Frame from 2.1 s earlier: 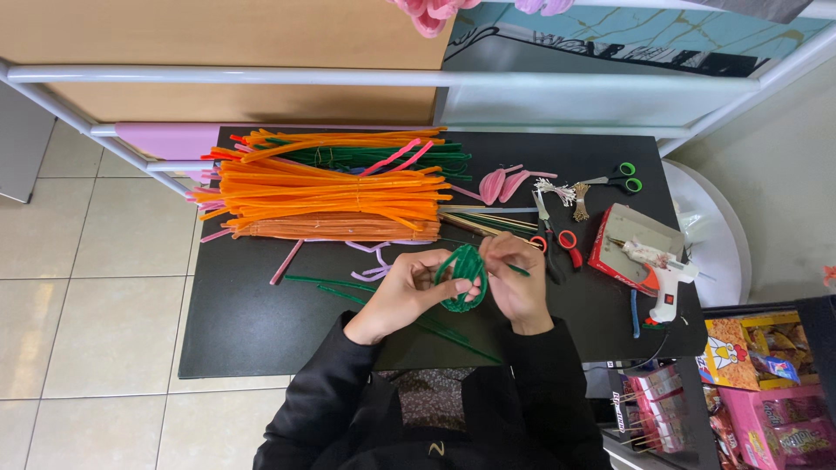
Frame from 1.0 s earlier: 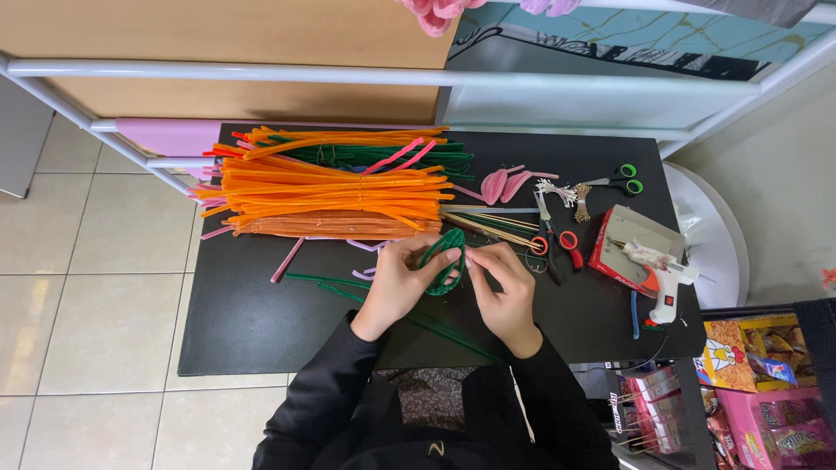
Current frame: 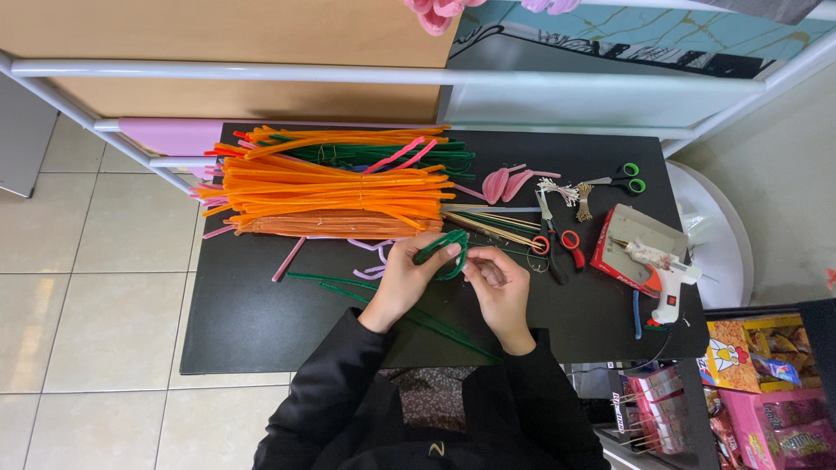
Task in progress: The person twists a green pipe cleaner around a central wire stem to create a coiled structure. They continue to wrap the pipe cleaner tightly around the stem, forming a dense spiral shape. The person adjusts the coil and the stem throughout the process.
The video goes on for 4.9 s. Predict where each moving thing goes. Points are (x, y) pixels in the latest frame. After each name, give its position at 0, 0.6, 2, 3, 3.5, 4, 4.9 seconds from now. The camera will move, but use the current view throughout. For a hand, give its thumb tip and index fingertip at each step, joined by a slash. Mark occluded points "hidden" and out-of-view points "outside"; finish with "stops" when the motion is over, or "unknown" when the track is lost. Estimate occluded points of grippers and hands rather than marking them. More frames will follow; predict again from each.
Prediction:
green looped pipe cleaner leaf: (445, 255) (444, 257) (439, 252) (444, 260) (452, 268) stops
left hand: (460, 248)/(465, 247) (461, 249)/(462, 250) (448, 244)/(452, 238) (457, 247)/(460, 260) (464, 268)/(467, 264) (468, 270)/(467, 273) (474, 266)/(471, 254)
right hand: (463, 264)/(462, 255) (459, 273)/(458, 262) (453, 255)/(449, 262) (463, 257)/(456, 255) (471, 240)/(473, 240) (463, 239)/(467, 240) (467, 256)/(460, 251)

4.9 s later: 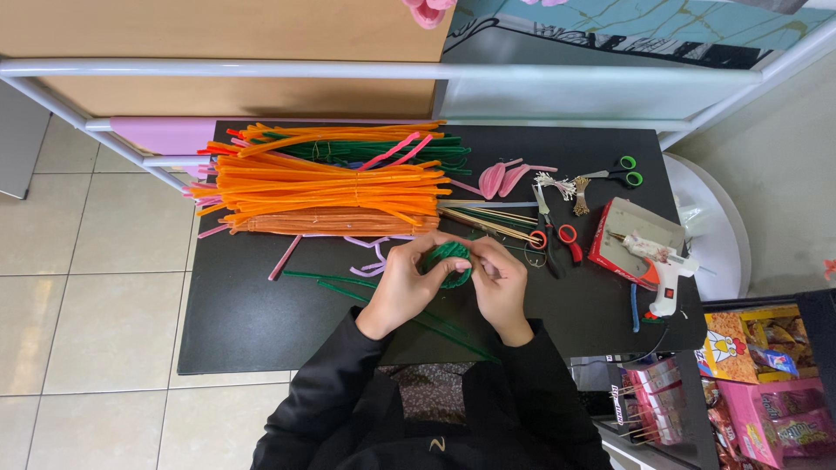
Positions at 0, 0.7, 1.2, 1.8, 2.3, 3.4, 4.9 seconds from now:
green looped pipe cleaner leaf: (448, 262) (440, 253) (430, 249) (435, 251) (436, 252) (435, 249) (451, 236)
left hand: (472, 262)/(469, 250) (466, 249)/(464, 248) (444, 229)/(439, 243) (449, 229)/(445, 241) (454, 233)/(441, 249) (450, 230)/(453, 230) (459, 258)/(452, 254)
right hand: (465, 252)/(458, 247) (459, 255)/(454, 263) (448, 267)/(448, 263) (451, 272)/(451, 266) (452, 272)/(448, 269) (441, 280)/(443, 277) (467, 254)/(471, 244)

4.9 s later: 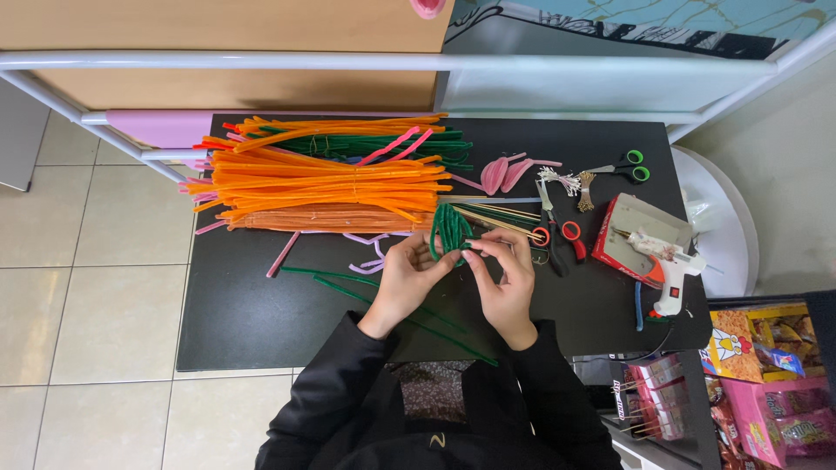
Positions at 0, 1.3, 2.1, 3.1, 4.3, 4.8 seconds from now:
right hand: (466, 252)/(471, 242) (464, 254)/(469, 249) (464, 259)/(469, 250) (473, 249)/(462, 247) (463, 259)/(460, 269) (457, 261)/(463, 256)

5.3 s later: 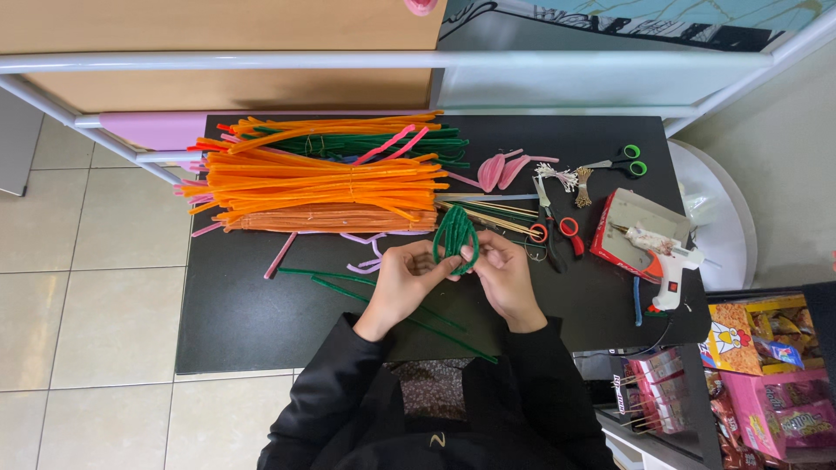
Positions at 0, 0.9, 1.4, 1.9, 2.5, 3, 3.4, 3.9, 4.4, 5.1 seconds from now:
green looped pipe cleaner leaf: (456, 240) (466, 258) (469, 263) (468, 251) (461, 245) (459, 248) (458, 258) (453, 268) stops
left hand: (462, 260)/(461, 262) (467, 281)/(465, 287) (477, 286)/(470, 288) (471, 276)/(468, 276) (466, 260)/(465, 255) (464, 270)/(458, 270) (469, 276)/(461, 282) (454, 251)/(452, 244) stops
right hand: (459, 250)/(461, 248) (469, 272)/(471, 270) (466, 282)/(472, 278) (472, 262)/(477, 258) (470, 258)/(474, 247) (469, 256)/(475, 235) (468, 249)/(466, 240) (460, 260)/(464, 250) (459, 258)/(458, 254) (457, 257)/(458, 246)

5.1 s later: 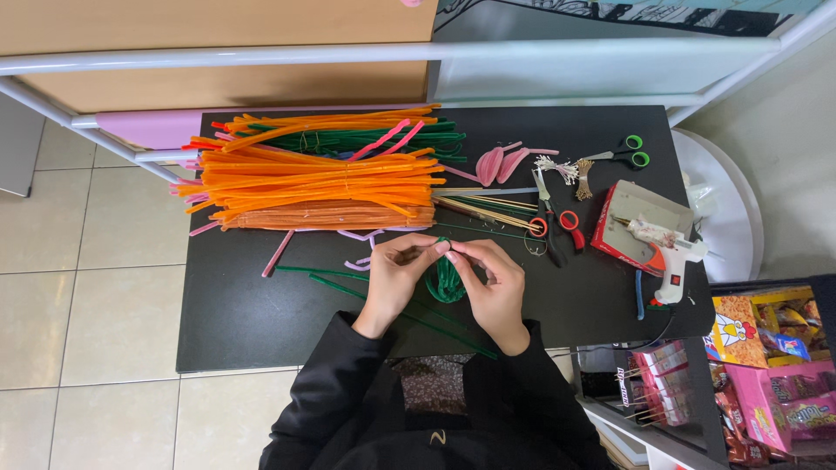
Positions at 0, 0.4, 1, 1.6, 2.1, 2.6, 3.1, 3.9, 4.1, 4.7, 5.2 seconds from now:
green looped pipe cleaner leaf: (444, 272) (441, 271) (440, 272) (436, 268) (442, 266) (439, 272) (439, 273) (430, 273) (436, 267) (430, 266) (433, 259)
left hand: (451, 245)/(449, 241) (453, 245)/(451, 241) (457, 246)/(453, 242) (441, 238)/(440, 241) (451, 255)/(450, 243) (447, 255)/(455, 248) (449, 258)/(462, 255) (449, 251)/(467, 261) (446, 256)/(456, 248) (444, 252)/(440, 252) (440, 237)/(445, 240)
right hand: (450, 255)/(450, 244) (452, 251)/(450, 250) (454, 253)/(448, 254) (443, 256)/(444, 247) (455, 256)/(460, 251) (455, 260)/(483, 259) (455, 260)/(485, 259) (441, 266)/(462, 267) (449, 263)/(469, 266) (444, 263)/(466, 268) (447, 257)/(451, 252)

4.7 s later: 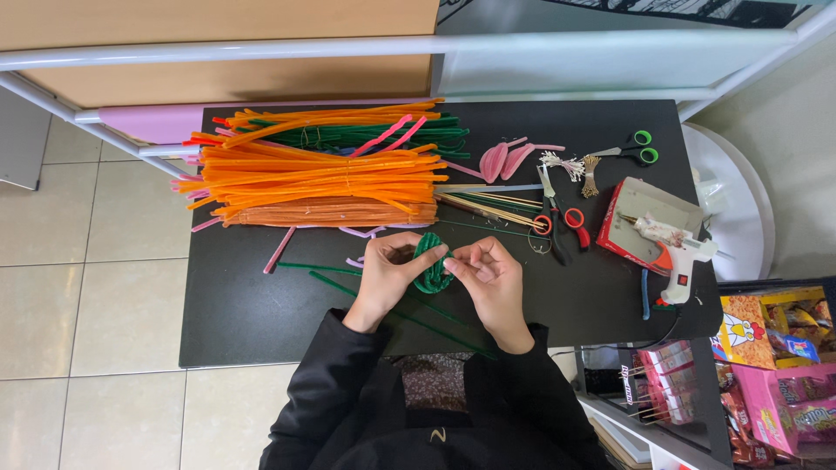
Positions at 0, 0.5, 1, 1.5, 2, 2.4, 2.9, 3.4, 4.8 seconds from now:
left hand: (447, 250)/(443, 250) (443, 235)/(447, 237) (443, 239)/(444, 232) (445, 241)/(444, 234) (447, 243)/(438, 228) (448, 241)/(438, 229) (438, 243)/(437, 234) (446, 242)/(448, 240) (435, 270)/(440, 251)
right hand: (447, 261)/(469, 266) (449, 254)/(454, 250) (449, 252)/(448, 249) (447, 251)/(441, 253) (445, 263)/(450, 248) (435, 268)/(439, 255) (450, 257)/(446, 245) (460, 251)/(455, 248) (446, 259)/(443, 260)

